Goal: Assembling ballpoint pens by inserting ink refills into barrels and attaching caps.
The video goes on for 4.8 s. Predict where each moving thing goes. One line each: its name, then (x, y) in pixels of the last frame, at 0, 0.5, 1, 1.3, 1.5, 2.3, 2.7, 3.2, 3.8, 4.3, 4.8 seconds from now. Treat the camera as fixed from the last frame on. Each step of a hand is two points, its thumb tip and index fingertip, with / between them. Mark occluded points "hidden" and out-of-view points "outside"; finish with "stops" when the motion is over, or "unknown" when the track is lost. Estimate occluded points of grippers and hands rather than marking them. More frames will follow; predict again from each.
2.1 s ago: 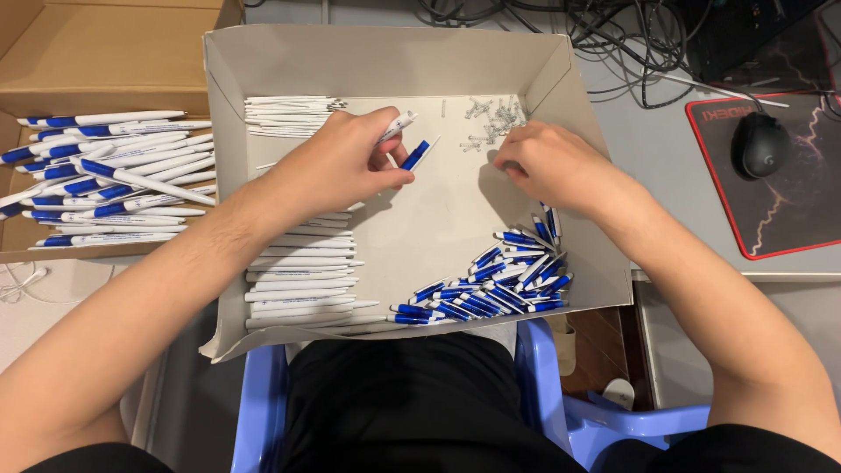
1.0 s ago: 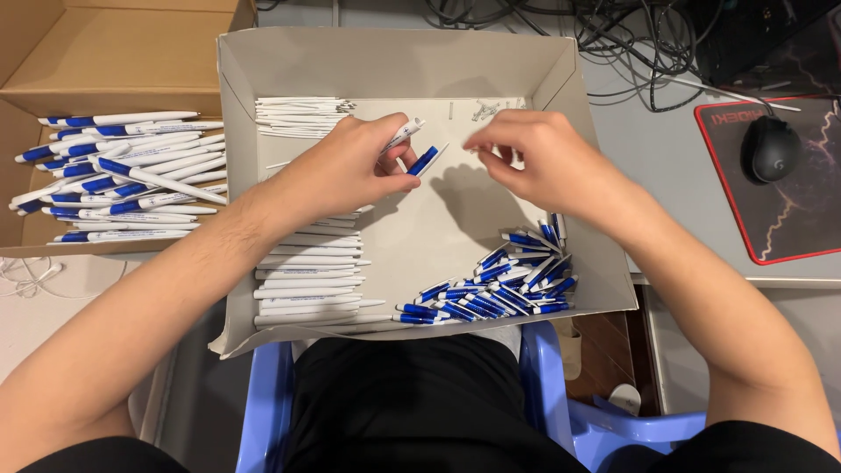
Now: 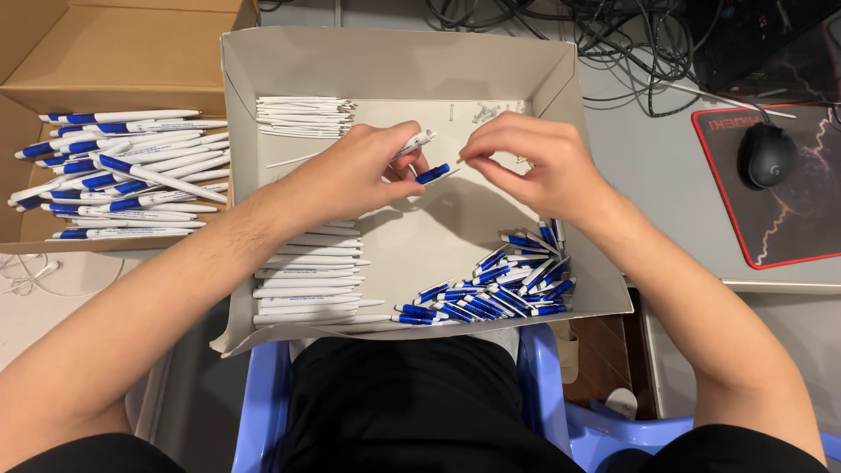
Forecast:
white pen barrel: (411, 145) (415, 153) (416, 161) (418, 161) (422, 160) (420, 158) (420, 156) (401, 151) (415, 193) (418, 197) (424, 198)
blue pen cap with white clip: (435, 173) (439, 179) (447, 178) (455, 171) (459, 166) (453, 185) (456, 178) (492, 163) (468, 191) stops
left hand: (421, 194)/(401, 172) (424, 195)/(405, 179) (433, 198)/(415, 185) (438, 189)/(408, 179) (445, 189)/(413, 183) (441, 192)/(412, 185) (445, 192)/(413, 180) (401, 167)/(405, 154) (415, 198)/(414, 200) (417, 204)/(416, 203) (430, 219)/(431, 201)
right hand: (469, 156)/(458, 159) (462, 172)/(455, 175) (466, 174)/(459, 168) (467, 161)/(469, 153) (473, 155)/(474, 150) (459, 180)/(455, 171) (448, 184)/(448, 173) (477, 169)/(473, 160) (458, 194)/(449, 185) (454, 200)/(445, 192) (454, 204)/(449, 185)

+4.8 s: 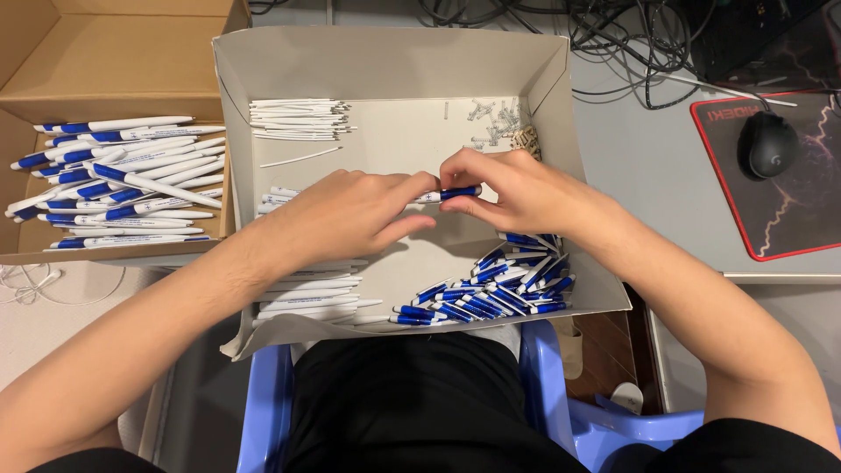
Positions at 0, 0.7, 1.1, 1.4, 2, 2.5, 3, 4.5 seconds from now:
white pen barrel: (418, 198) (412, 185) (414, 187) (413, 180) (419, 188) (419, 189) (418, 185) (420, 192)
blue pen cap with white clip: (460, 193) (449, 181) (444, 181) (448, 173) (445, 187) (450, 186) (450, 181) (446, 192)
left hand: (425, 219)/(425, 200) (414, 191)/(413, 192) (415, 196)/(436, 171) (415, 186)/(419, 183) (419, 196)/(438, 181) (422, 202)/(430, 185) (419, 188)/(422, 187) (419, 188)/(402, 203)
right hand: (449, 203)/(443, 184) (453, 187)/(449, 181) (455, 175)/(462, 199) (453, 184)/(444, 170) (451, 177)/(458, 199) (448, 182)/(464, 202) (454, 184)/(447, 178) (448, 183)/(457, 200)

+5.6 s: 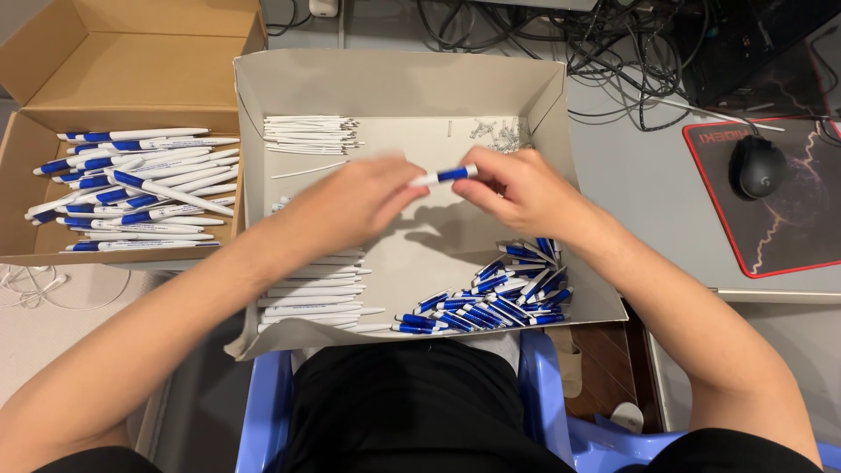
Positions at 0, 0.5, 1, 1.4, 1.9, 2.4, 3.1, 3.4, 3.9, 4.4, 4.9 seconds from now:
white pen barrel: (414, 183) (216, 133) (121, 141) (124, 156) (158, 166) hidden hidden hidden hidden hidden hidden
blue pen cap with white clip: (455, 173) (229, 40) (24, 81) (30, 116) hidden hidden hidden hidden hidden hidden hidden
thin white ink refill: (309, 171) (309, 171) (309, 171) (309, 171) (309, 171) (319, 173) (332, 175) (330, 182) (363, 159) (395, 177) (395, 187)
white pen barrel: hidden (331, 201) (331, 201) (331, 201) (331, 201) (331, 201) (347, 187) (340, 201) (340, 201) hidden hidden
left hand: (420, 191)/(422, 189) (226, 84)/(245, 17) (100, 96)/(102, 119) (86, 122)/(44, 93) (121, 100)/(76, 63) (314, 197)/(326, 175) (322, 185)/(313, 183) (312, 181)/(316, 180) (367, 165)/(377, 161) (395, 177)/(397, 181) (393, 188)/(396, 194)
right hand: (456, 181)/(464, 188) (466, 182)/(464, 193) (466, 187)/(462, 194) (466, 186)/(463, 193) (469, 190)/(466, 199) (484, 192)/(487, 199) (497, 162)/(491, 171) (505, 180)/(491, 181) (498, 200)/(484, 191) (502, 201)/(488, 199) (505, 189)/(499, 184)

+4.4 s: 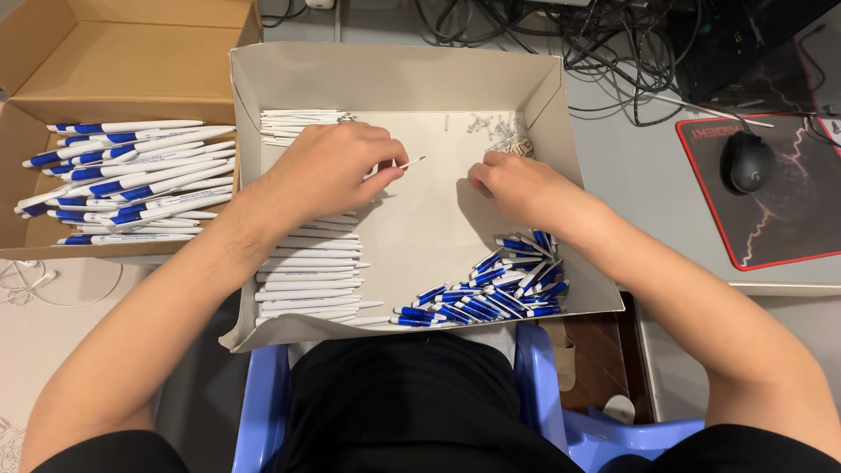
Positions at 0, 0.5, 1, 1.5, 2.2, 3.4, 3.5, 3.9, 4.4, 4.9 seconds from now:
thin white ink refill: (396, 168) (395, 179) (394, 184) (396, 186) (398, 188) (412, 185) (416, 188) (415, 172) (429, 171) (435, 178)
small metal spring: hidden hidden hidden hidden (473, 186) (440, 181) (437, 185) (445, 174) (450, 173) hidden
left hand: (395, 169)/(397, 174) (393, 180)/(396, 186) (391, 187)/(395, 193) (393, 190)/(396, 194) (394, 192)/(399, 196) (406, 187)/(403, 195) (411, 190)/(406, 196) (422, 205)/(445, 160) (401, 179)/(411, 194) (416, 182)/(393, 210)
right hand: (500, 194)/(486, 192) (502, 182)/(497, 178) (494, 190)/(495, 190) (489, 188)/(483, 186) (473, 185)/(487, 189) (454, 179)/(451, 177) (451, 183)/(448, 180) (457, 180)/(451, 173) (461, 176)/(451, 172) (454, 174)/(448, 185)

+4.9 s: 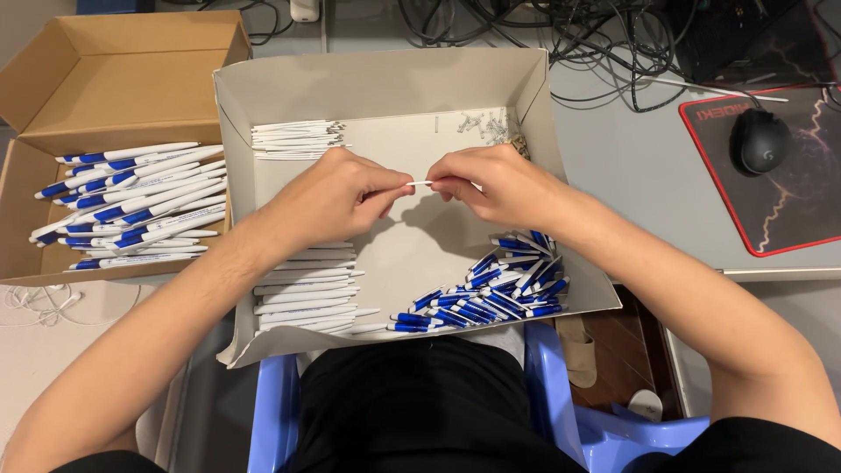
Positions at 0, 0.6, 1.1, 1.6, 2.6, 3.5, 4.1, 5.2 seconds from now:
thin white ink refill: (418, 184) (416, 160) (443, 122) (525, 84) (494, 131) (448, 150) hidden hidden
white pen barrel: hidden (346, 209) (368, 181) (411, 124) (414, 165) (414, 176) (411, 180) (388, 197)
small metal spring: hidden hidden hidden (478, 111) (451, 149) hidden hidden hidden
left hand: (402, 188)/(381, 218) (345, 214)/(346, 203) (366, 190)/(363, 184) (368, 145)/(352, 142) (383, 187)/(399, 171) (387, 204)/(400, 195) (394, 215)/(404, 209) (372, 244)/(381, 222)
right hand: (441, 177)/(435, 188) (450, 159)/(440, 164) (454, 143)/(450, 145) (493, 100)/(488, 105) (455, 146)/(452, 145) (451, 159)/(429, 108) (444, 160)/(415, 129) (532, 183)/(526, 191)

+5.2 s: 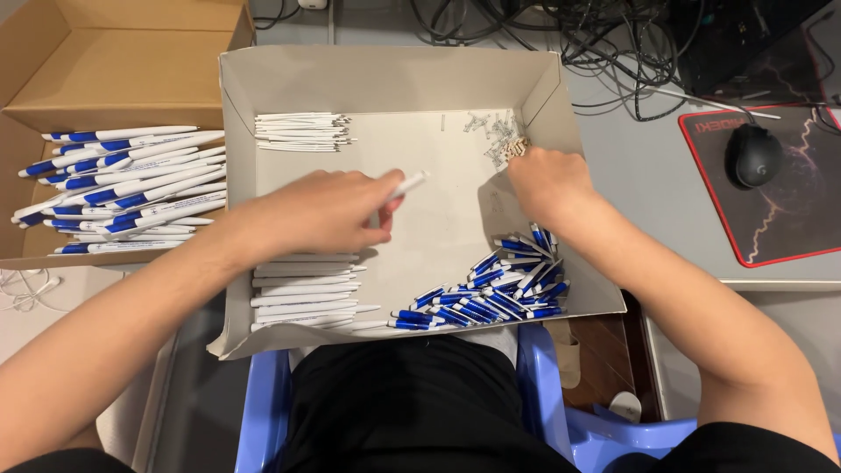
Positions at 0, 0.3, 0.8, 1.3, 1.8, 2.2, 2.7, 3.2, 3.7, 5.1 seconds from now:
white pen barrel: (398, 191) (371, 182) (368, 179) (361, 179) (361, 179) (361, 180) (363, 178) (403, 134) (396, 120) (386, 135)
blue pen cap with white clip: hidden hidden hidden hidden hidden hidden hidden (466, 178) (424, 160) (419, 168)
small plastic click insert: hidden hidden hidden hidden hidden hidden hidden (465, 144) (450, 124) (431, 156)
left hand: (379, 238)/(389, 215) (365, 233)/(363, 213) (366, 228)/(360, 211) (364, 227)/(355, 208) (364, 225)/(356, 208) (367, 226)/(355, 211) (365, 224)/(355, 208) (432, 206)/(397, 172) (425, 184)/(390, 156) (413, 182)/(379, 172)
right hand: (537, 184)/(530, 191) (539, 183)/(526, 184) (529, 182)/(515, 178) (527, 173)/(523, 171) (537, 183)/(531, 187) (539, 189)/(529, 196) (523, 185)/(521, 194) (469, 151)/(467, 141) (457, 127)/(451, 123) (438, 152)/(435, 154)

